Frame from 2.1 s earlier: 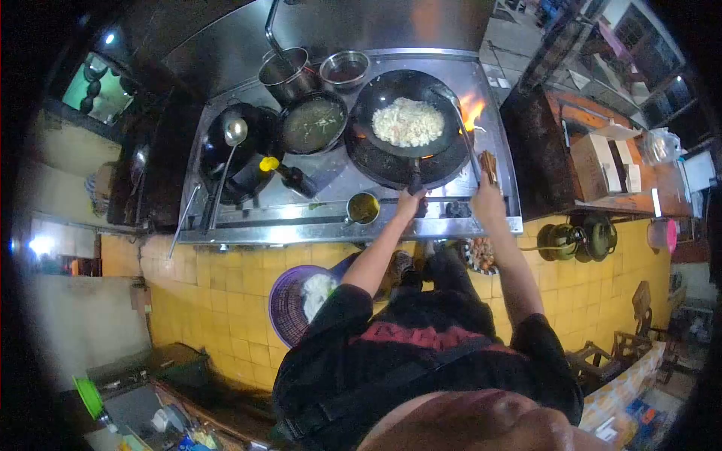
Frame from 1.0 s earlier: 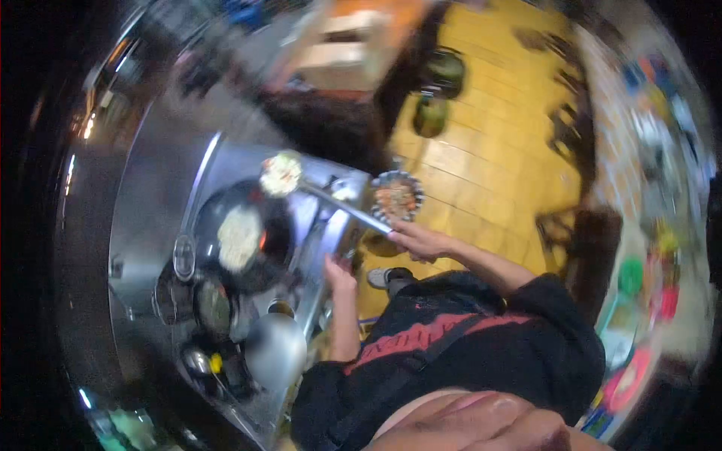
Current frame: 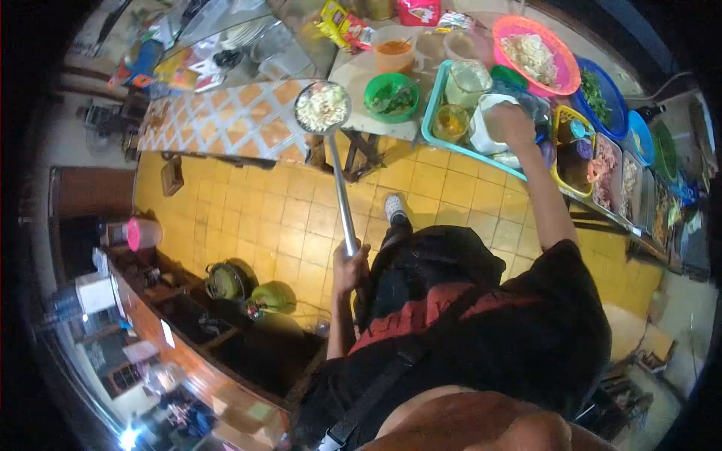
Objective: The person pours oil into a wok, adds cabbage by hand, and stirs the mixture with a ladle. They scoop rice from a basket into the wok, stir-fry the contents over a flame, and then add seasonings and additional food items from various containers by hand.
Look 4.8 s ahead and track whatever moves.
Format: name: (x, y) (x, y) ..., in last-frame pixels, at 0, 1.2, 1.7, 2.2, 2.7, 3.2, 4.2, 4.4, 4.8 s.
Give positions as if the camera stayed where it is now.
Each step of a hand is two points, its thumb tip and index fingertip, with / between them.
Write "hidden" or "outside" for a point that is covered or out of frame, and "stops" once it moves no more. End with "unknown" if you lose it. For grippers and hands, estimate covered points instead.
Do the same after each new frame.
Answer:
long-handled steel ladle: (337, 169) (441, 131) (456, 149) (464, 159) (459, 163) stops
small metal spoon: hidden (504, 127) (515, 126) (509, 104) (509, 127) (512, 119) (511, 131) stops
left hand: (367, 242)/(360, 250) (480, 207)/(471, 202) (490, 228)/(483, 225) (488, 253)/(475, 244) (483, 252)/(470, 240) (482, 253)/(470, 243) (484, 246)/(475, 238) (484, 247)/(475, 240) (481, 251)/(470, 240)
right hand: (501, 118)/(497, 109) (513, 118)/(509, 118) (525, 119)/(522, 118) (522, 91)/(517, 90) (516, 123)/(512, 120) (529, 107)/(525, 105) (525, 122)/(521, 119) stops

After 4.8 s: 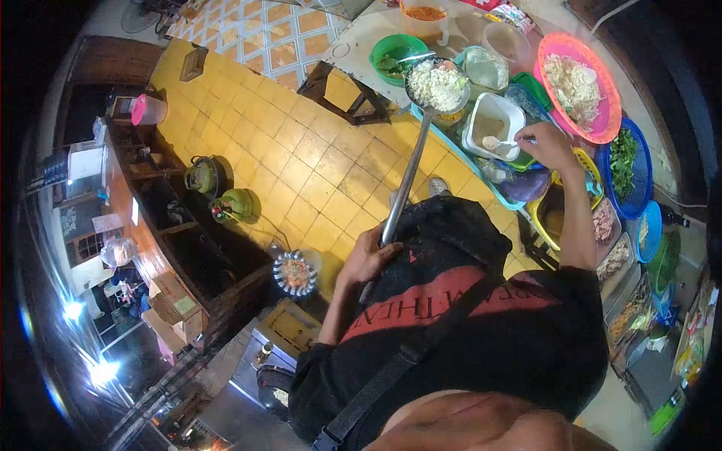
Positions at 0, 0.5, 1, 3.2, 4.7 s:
long-handled steel ladle: (419, 147) (421, 149) (437, 141) (468, 169) (511, 184)
small metal spoon: (503, 143) (504, 121) (507, 149) stops
sauce bottle with salmon-pink cap: hidden hidden (584, 235) (628, 223) (596, 183)
left hand: (399, 245)/(397, 228) (396, 250)/(394, 225) (406, 233)/(402, 230) (404, 242)/(407, 235) (436, 245)/(437, 235)
right hand: (524, 141)/(521, 137) (531, 123)/(528, 118) (504, 175)/(517, 158) (613, 212)/(630, 204) (597, 198)/(605, 163)

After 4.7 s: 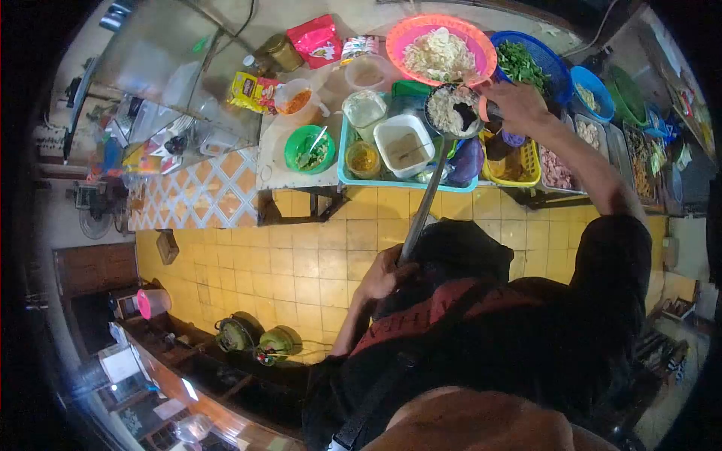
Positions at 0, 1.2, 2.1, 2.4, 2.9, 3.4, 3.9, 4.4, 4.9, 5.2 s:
long-handled steel ladle: (437, 175) (428, 171) (422, 194) (430, 189) (462, 176) (547, 72) (567, 174) (531, 348) (469, 439) (461, 450)
sauce bottle with salmon-pink cap: (496, 109) (536, 156) (536, 156) (536, 156) (536, 156) (536, 156) (536, 156) (536, 156) hidden hidden
sauce bottle with purple cap: (511, 139) (499, 122) (510, 89) (486, 110) (516, 136) hidden hidden hidden hidden hidden
left hand: (417, 265)/(415, 257) (415, 260)/(413, 252) (413, 277)/(408, 272) (419, 284)/(418, 273) (465, 264)/(458, 266) (546, 198)/(552, 198) (588, 252)/(581, 246) (570, 339)/(563, 341) (510, 405)/(510, 405) (487, 425)/(490, 424)
right hand: (507, 118)/(488, 88) (484, 127)/(501, 113) (473, 97)/(461, 85) (489, 118)/(484, 86) (534, 122)/(537, 104) (688, 159)/(690, 149) (690, 215)/(691, 208) (573, 298)/(565, 296) (483, 358)/(467, 360) (449, 346)/(431, 343)

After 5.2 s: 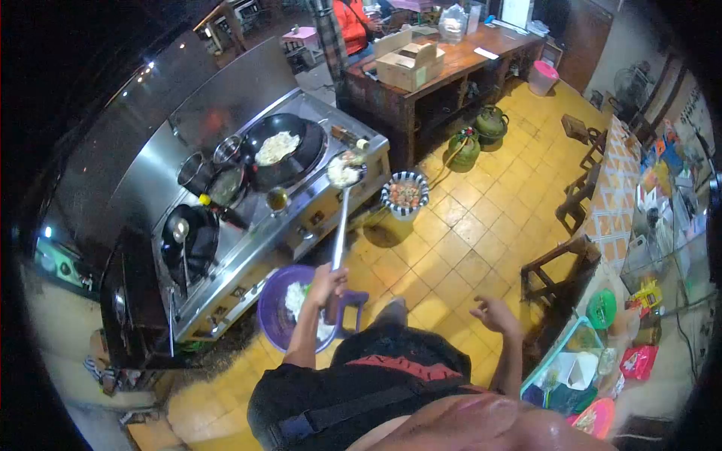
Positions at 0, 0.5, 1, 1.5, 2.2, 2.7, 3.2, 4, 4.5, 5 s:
long-handled steel ladle: (342, 220) (293, 146) hidden hidden hidden hidden hidden hidden hidden hidden
left hand: (346, 267)/(342, 270) (307, 157)/(306, 162) (316, 138)/(324, 146) (418, 204)/(418, 214) (526, 177)/(522, 181) (556, 173)/(553, 175) (533, 161)/(533, 167) (475, 177)/(471, 183) (488, 242)/(482, 244) (483, 382)/(482, 378)
right hand: (472, 309)/(478, 297) (496, 308)/(501, 309) (483, 344)/(482, 350) (582, 239)/(582, 240) (613, 222)/(611, 226) (616, 212)/(614, 216) (631, 105)/(615, 94) (575, 244)/(577, 239) (522, 336)/(527, 331) (379, 448)/(376, 449)

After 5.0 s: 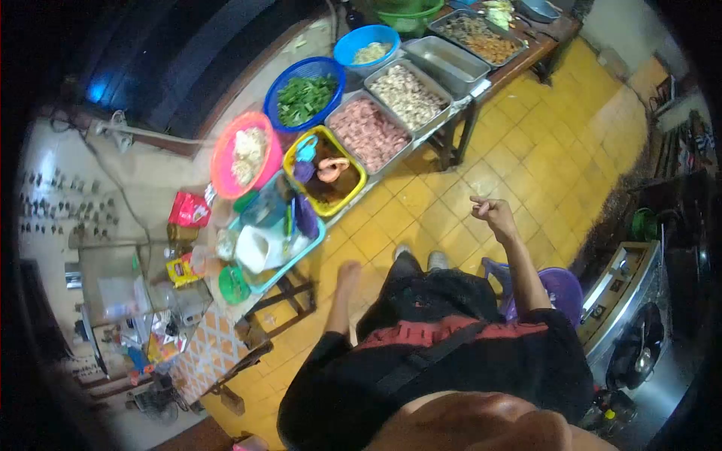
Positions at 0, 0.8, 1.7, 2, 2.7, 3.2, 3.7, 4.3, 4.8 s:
left hand: (359, 262)/(361, 265) (437, 84)/(439, 85) (490, 54)/(484, 56) (536, 49)/(532, 46) (550, 33)/(548, 36) (534, 43)/(531, 42) (524, 65)/(521, 66) (574, 186)/(572, 190) (586, 187)/(586, 191)
right hand: (476, 211)/(480, 212) (494, 59)/(499, 61) (466, 27)/(461, 26) (559, 21)/(555, 29) (580, 5)/(574, 10) (510, 35)/(503, 33) (509, 45)/(500, 39) stops

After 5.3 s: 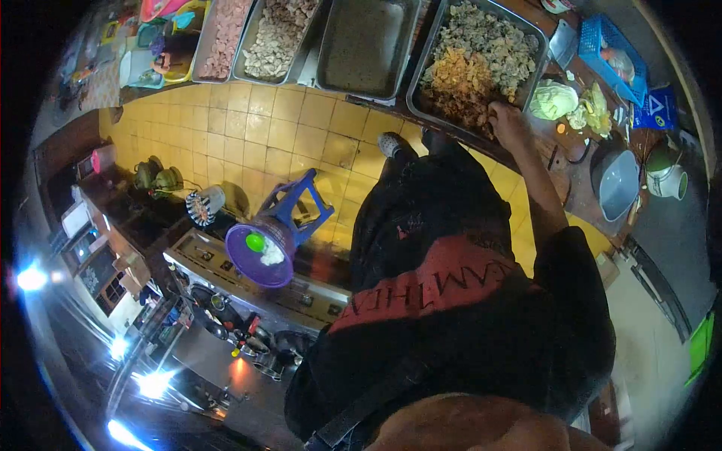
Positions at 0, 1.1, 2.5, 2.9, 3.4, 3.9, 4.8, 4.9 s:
handful of orange fried food pieces: (485, 116) (468, 116) (444, 108) (368, 69) (376, 53) stops
left hand: (359, 264)/(358, 266) (457, 94)/(473, 98) (437, 89)/(448, 97) (347, 73)/(381, 63) (383, 105)/(401, 104) (380, 122)/(392, 115) (338, 176)/(345, 171) (341, 191)/(345, 189)
right hand: (493, 113)/(495, 108) (484, 113)/(478, 100) (481, 103)/(487, 92) (479, 102)/(487, 92) (461, 82)/(469, 84) (460, 95)/(449, 77) (465, 89)/(466, 73) (467, 90)/(469, 73)

